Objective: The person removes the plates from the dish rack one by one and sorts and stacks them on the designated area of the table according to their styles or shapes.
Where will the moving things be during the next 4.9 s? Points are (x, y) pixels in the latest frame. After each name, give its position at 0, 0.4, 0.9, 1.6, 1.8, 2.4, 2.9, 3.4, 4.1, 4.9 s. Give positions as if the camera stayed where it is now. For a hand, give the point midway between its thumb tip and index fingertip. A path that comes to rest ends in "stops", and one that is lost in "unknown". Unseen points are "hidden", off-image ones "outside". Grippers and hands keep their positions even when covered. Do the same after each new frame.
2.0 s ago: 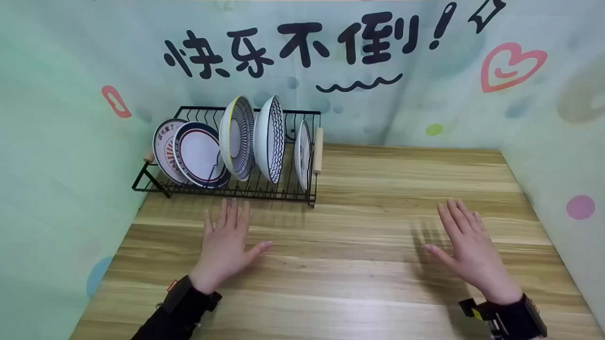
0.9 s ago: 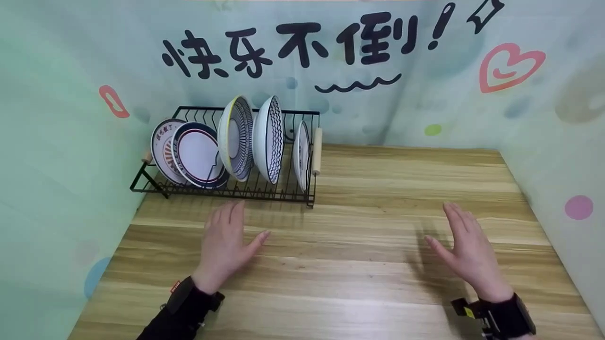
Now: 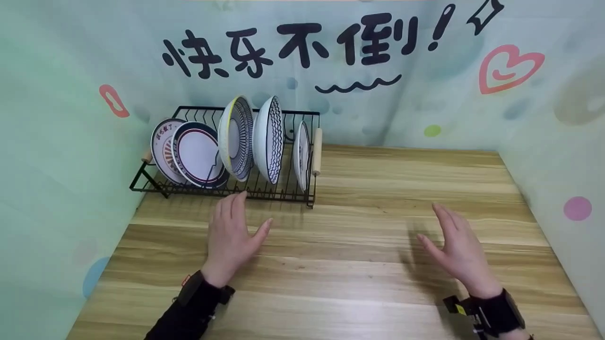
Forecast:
left hand: (256, 199) (259, 188) (260, 175) (259, 162) (259, 158) (262, 150) (262, 144) (260, 141) (261, 151) (260, 151)
right hand: (426, 214) (418, 211) (414, 209) (404, 205) (401, 204) (391, 203) (385, 200) (381, 194) (381, 191) (376, 187)

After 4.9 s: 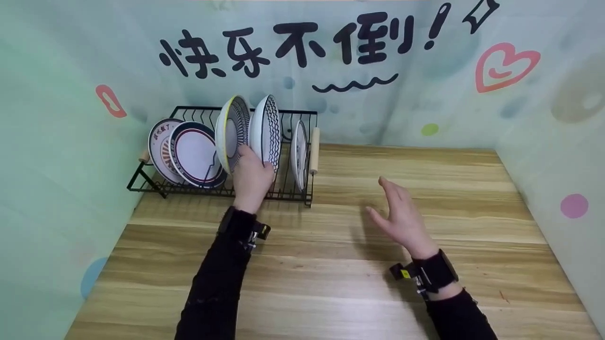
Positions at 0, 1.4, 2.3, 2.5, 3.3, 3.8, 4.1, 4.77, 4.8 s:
white deep plate with black zigzag rim: (266, 136) (261, 123) (259, 113) (265, 117) (302, 140) (317, 151) (321, 155) (333, 164) (334, 165)
left hand: (257, 151) (245, 143) (239, 141) (243, 142) (272, 157) (286, 160) (289, 163) (300, 169) (301, 169)
right hand: (373, 186) (368, 177) (387, 168) (389, 167) stops

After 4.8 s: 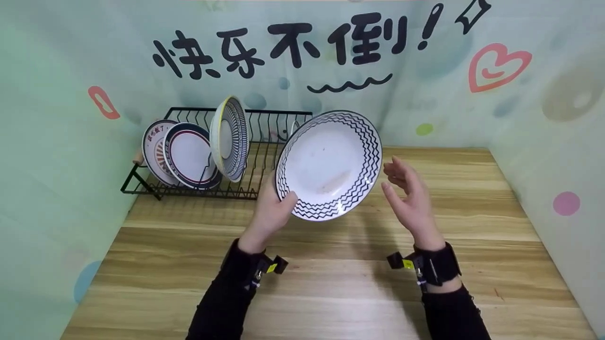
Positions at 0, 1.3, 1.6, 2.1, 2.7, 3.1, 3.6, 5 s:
white deep plate with black zigzag rim: (329, 165) (346, 185) (347, 186) (351, 186) (369, 177) (381, 173) (388, 171) (419, 172)
left hand: (296, 169) (309, 182) (309, 181) (315, 181) (310, 179) (304, 177) (295, 172) (266, 164)
right hand: (386, 164) (383, 176) (385, 178) (388, 178) (406, 173) (417, 170) (421, 171) (449, 181)

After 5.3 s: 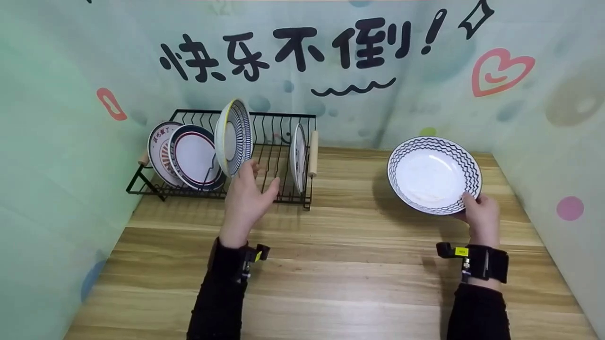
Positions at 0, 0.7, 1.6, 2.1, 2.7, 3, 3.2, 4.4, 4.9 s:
white deep plate with black zigzag rim: (434, 176) (453, 182) (458, 188) stops
left hand: (266, 164) (260, 163) (253, 160) (250, 161) (250, 161) (250, 160) (248, 159) (233, 156) (228, 154)
right hand: (460, 187) (476, 200) (481, 204) (480, 205) (480, 205) (485, 206) (488, 207) (498, 187) (488, 180)

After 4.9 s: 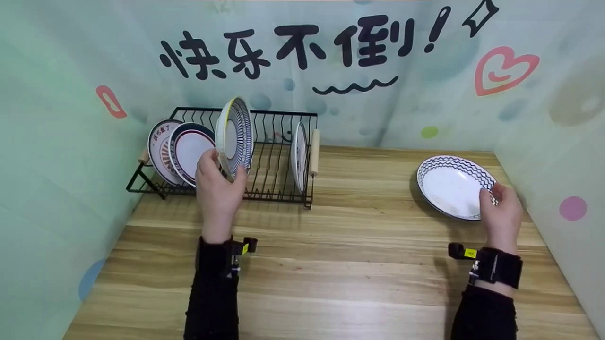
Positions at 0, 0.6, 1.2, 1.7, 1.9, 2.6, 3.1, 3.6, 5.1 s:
left hand: (228, 152) (226, 150) (225, 151) (225, 149) (223, 147) (224, 144) (223, 141) (225, 141) (221, 150)
right hand: (490, 179) (480, 177) (466, 176) (457, 175) (452, 175) (436, 176) (425, 177) (417, 178) (407, 178)

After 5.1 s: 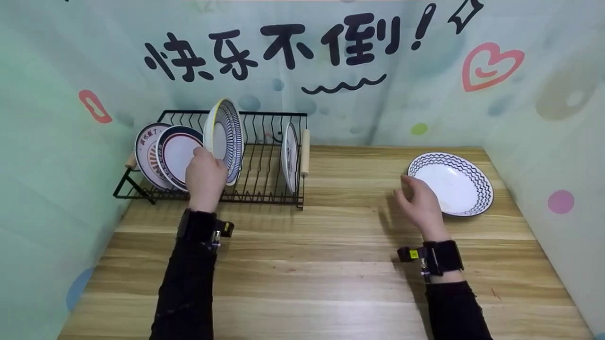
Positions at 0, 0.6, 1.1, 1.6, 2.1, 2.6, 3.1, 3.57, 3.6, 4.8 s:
yellow-rimmed plate with blue radial stripes: (224, 141) (224, 141) (223, 141) (219, 140) (217, 133) (215, 122) (221, 117) (245, 123) (248, 124) (291, 145)
left hand: (210, 152) (209, 151) (208, 152) (203, 153) (198, 148) (194, 143) (198, 142) (218, 146) (220, 146) (259, 155)
right hand: (398, 176) (395, 174) (392, 173) (390, 174) (389, 175) (389, 173) (391, 171) (389, 169) (389, 169) (383, 171)

